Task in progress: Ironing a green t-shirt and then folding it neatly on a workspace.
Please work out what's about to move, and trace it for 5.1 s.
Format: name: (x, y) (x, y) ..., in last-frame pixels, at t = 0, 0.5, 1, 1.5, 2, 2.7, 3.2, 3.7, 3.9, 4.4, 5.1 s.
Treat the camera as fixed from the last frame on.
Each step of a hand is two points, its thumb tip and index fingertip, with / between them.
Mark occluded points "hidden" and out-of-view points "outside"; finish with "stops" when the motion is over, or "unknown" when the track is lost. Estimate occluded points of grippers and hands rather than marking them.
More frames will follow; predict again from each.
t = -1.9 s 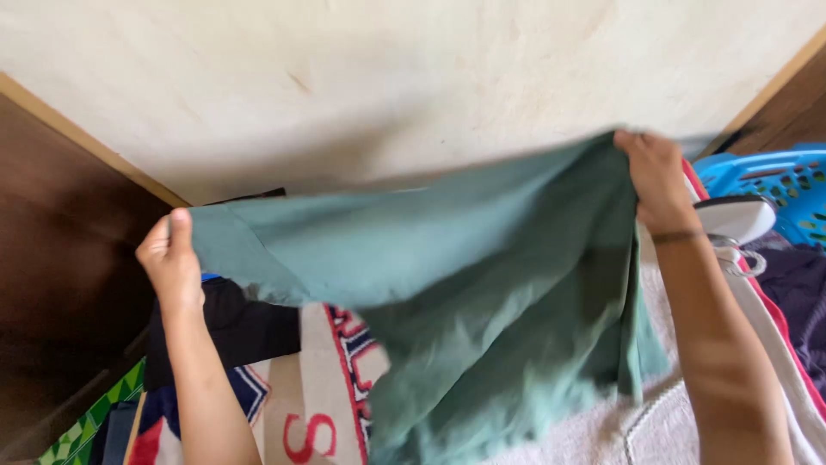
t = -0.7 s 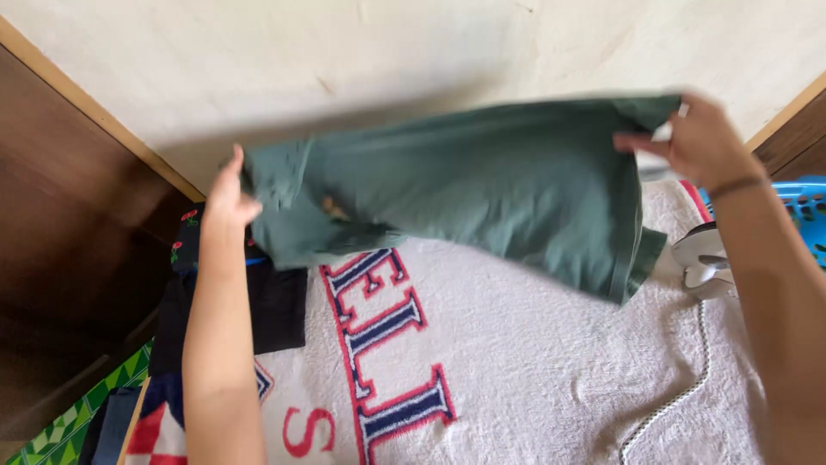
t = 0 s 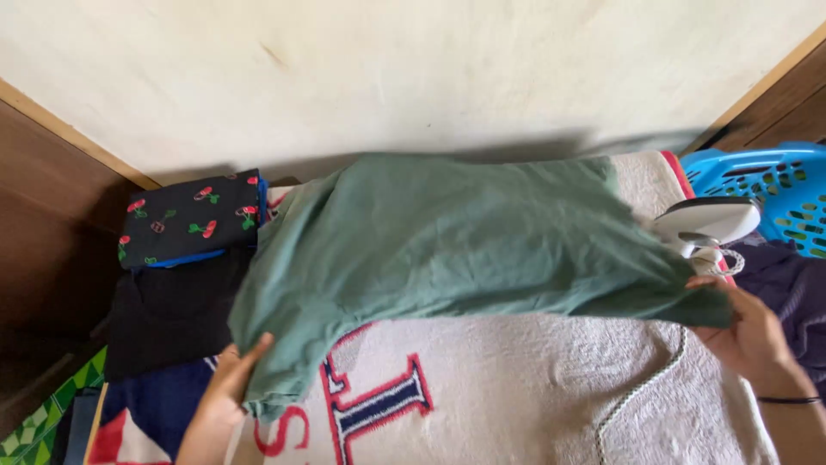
green t-shirt: (452, 245) (459, 265) (442, 265) (453, 271) (452, 267) (452, 258) (446, 264) (449, 263) (443, 263) stops
white clothes iron: (706, 230) (706, 230) (681, 231) (727, 287) (515, 286) (346, 289) (555, 282) (649, 277) (668, 286) (761, 251) (775, 305)
left hand: (268, 337)/(271, 333) (297, 392)/(294, 378) (268, 355)/(247, 350) (280, 303)/(246, 298) (258, 293)/(252, 298) (256, 298)/(244, 300) (257, 298)/(246, 302) (263, 299)/(246, 298) (271, 346)/(246, 334) (252, 389)/(248, 358) (246, 385)/(257, 364)
right hand: (729, 283)/(699, 283) (674, 340)/(680, 338) (656, 276)/(681, 264) (759, 315)/(751, 329) (539, 282)/(539, 286) (342, 294)/(329, 276) (562, 276)/(558, 254) (659, 262)/(658, 241) (681, 270)/(688, 246) (756, 292)/(792, 281) (800, 322)/(814, 294)

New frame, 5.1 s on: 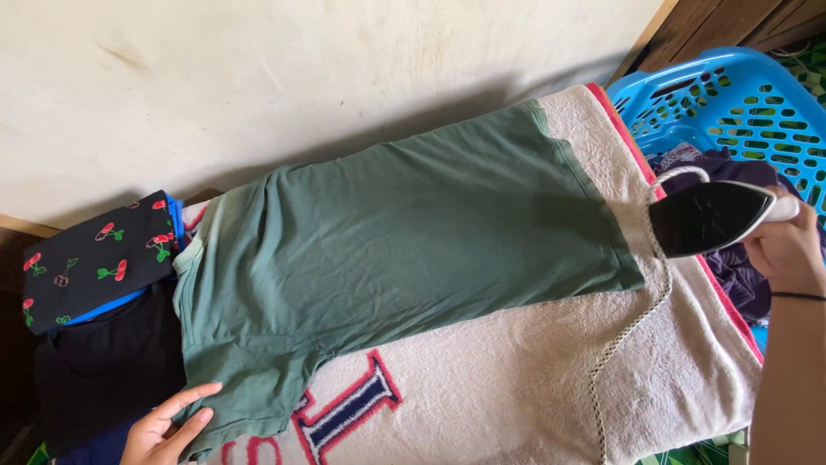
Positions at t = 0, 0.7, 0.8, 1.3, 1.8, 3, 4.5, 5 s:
green t-shirt: (394, 239) (398, 237) (404, 241) (393, 227) (406, 229) (413, 229) (397, 203) (377, 203)
white clothes iron: (716, 217) (692, 203) (692, 203) (692, 203) (576, 227) (663, 125) (621, 127) (621, 127)
left hand: (207, 414)/(215, 389) (185, 421)/(200, 376) (190, 413)/(201, 374) (178, 272)/(207, 270) (232, 341)/(230, 319) (231, 329)/(225, 309) (163, 285)/(164, 275) (199, 312)/(197, 307)
right hand: (741, 227)/(750, 199) (695, 259)/(714, 249) (624, 299)/(632, 271) (596, 278)/(590, 277) (599, 215)/(602, 189) (668, 134)/(669, 109) (590, 140)/(580, 138) (535, 158)/(531, 157)

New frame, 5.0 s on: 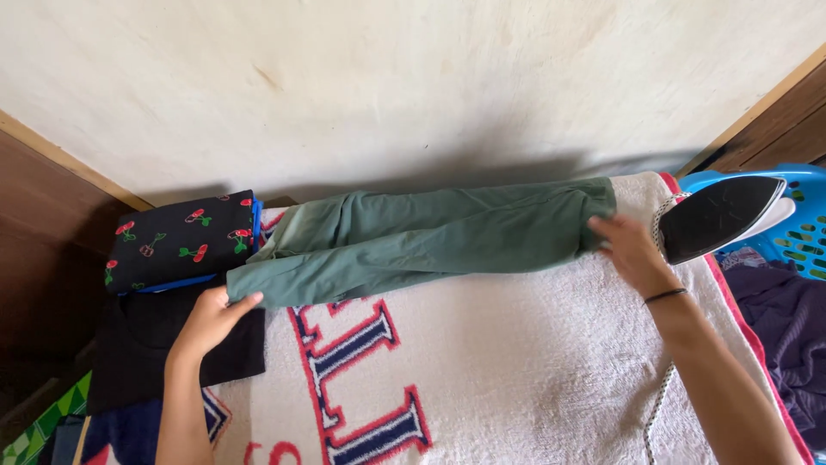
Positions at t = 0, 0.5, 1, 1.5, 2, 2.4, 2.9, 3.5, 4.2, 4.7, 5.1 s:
green t-shirt: (432, 235) (453, 176) (408, 103) (438, 269) (445, 283) (443, 284) (444, 285) (439, 280) (440, 283) (460, 286) (442, 285)
left hand: (257, 303)/(256, 298) (216, 157)/(216, 173) (10, 116)/(33, 114) (206, 392)/(206, 378) (256, 329)/(235, 320) (248, 334)/(249, 320) (270, 318)/(271, 311) (241, 416)/(226, 416) (214, 428)/(213, 436) (258, 321)/(240, 315) (238, 294)/(234, 293)
right hand: (595, 220)/(590, 219) (699, 94)/(685, 108) outside/(817, 87) (706, 347)/(697, 344) (636, 327)/(631, 299) (643, 348)/(642, 339) (625, 360)/(627, 340) (658, 320)/(676, 289) (683, 370)/(691, 313) (641, 329)/(638, 302) (639, 305)/(644, 296)

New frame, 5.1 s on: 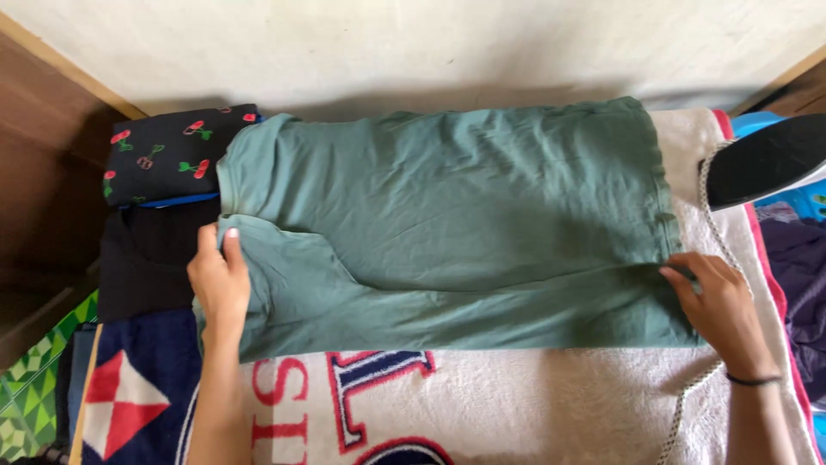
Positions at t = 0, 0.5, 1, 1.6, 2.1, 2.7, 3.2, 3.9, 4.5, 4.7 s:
green t-shirt: (452, 232) (446, 230) (458, 222) (460, 230) (445, 228) (439, 230) (449, 227) (454, 281) (479, 271) (470, 268)
left hand: (230, 229)/(226, 226) (240, 232)/(217, 217) (237, 215)/(235, 211) (240, 219)/(230, 208) (230, 325)/(212, 326) (223, 323)/(196, 326) (225, 305)/(220, 292) (199, 359)/(159, 360) (330, 117)/(315, 123) (333, 129)/(309, 133)
right hand: (665, 270)/(672, 261) (658, 271)/(664, 259) (377, 228)/(358, 216) (308, 233)/(322, 215) (593, 241)/(602, 243) (640, 259)/(686, 242) (689, 303)/(704, 296) (707, 355)/(728, 313) (631, 166)/(628, 144) (622, 166)/(629, 149)

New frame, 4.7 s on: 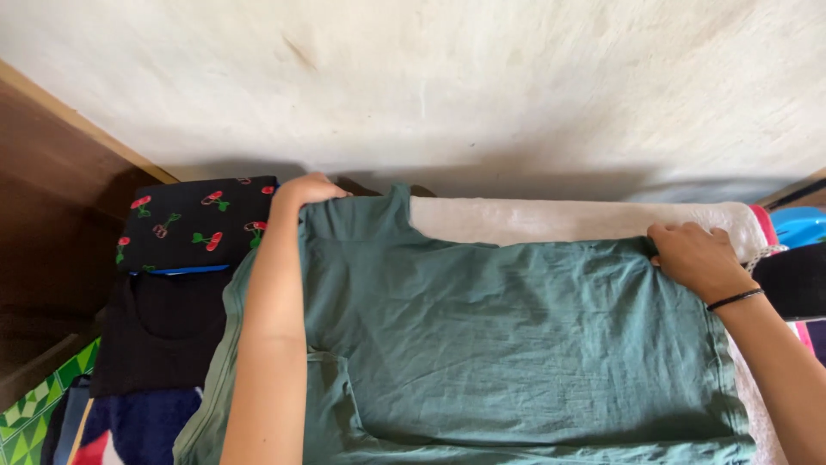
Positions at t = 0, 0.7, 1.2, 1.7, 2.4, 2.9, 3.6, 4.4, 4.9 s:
green t-shirt: (484, 349) (485, 402) (480, 402) (478, 405) (481, 402) (481, 406) (474, 400) (442, 394) (474, 397)
left hand: (353, 195)/(329, 196) (229, 326)/(243, 298) (252, 430)/(276, 372) (326, 417)/(301, 370) (253, 270)/(235, 290) (238, 270)/(233, 285) (226, 258)/(214, 284) (357, 453)/(353, 364) (319, 429)/(362, 386)
right hand: (653, 261)/(661, 245) (731, 380)/(721, 354) (732, 411)/(710, 381) (682, 417)/(681, 384) (702, 405)/(690, 392) (724, 415)/(715, 410) (687, 337)/(682, 331) (686, 416)/(675, 390) (737, 420)/(719, 400)

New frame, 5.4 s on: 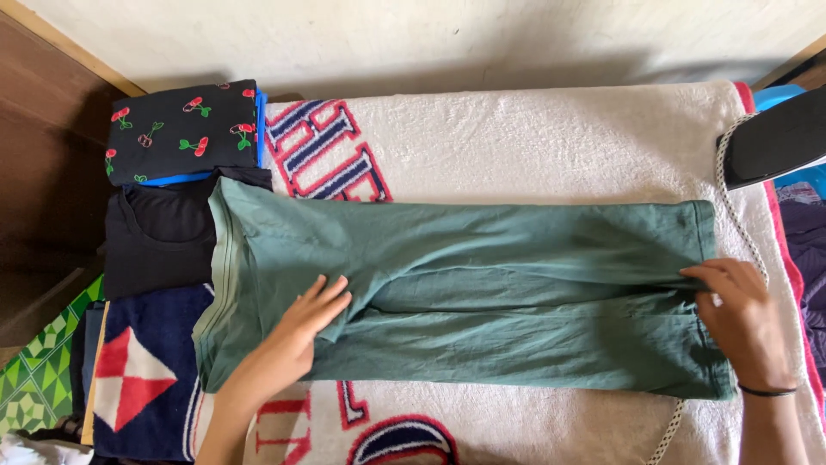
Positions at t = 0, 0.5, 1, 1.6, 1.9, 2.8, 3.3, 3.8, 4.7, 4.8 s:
green t-shirt: (458, 294) (458, 296) (460, 294) (443, 296) (433, 279) (465, 262) (418, 267) (412, 272) (497, 221) (504, 228)
left hand: (309, 337)/(350, 295) (233, 221)/(226, 221) (217, 171)/(207, 181) (512, 185)/(509, 175) (665, 236)/(683, 212) (474, 135)/(469, 138) (358, 197)/(361, 198) (312, 199)/(293, 191) (560, 302)/(570, 260) (484, 391)/(514, 334)
right hand: (702, 288)/(690, 272) (687, 272)/(690, 269) (644, 229)/(646, 204) (683, 326)/(719, 314) (664, 356)/(700, 359) (473, 341)/(479, 318) (339, 330)/(342, 315) (488, 205)/(496, 176) (610, 282)/(607, 293) (612, 277)/(608, 295)

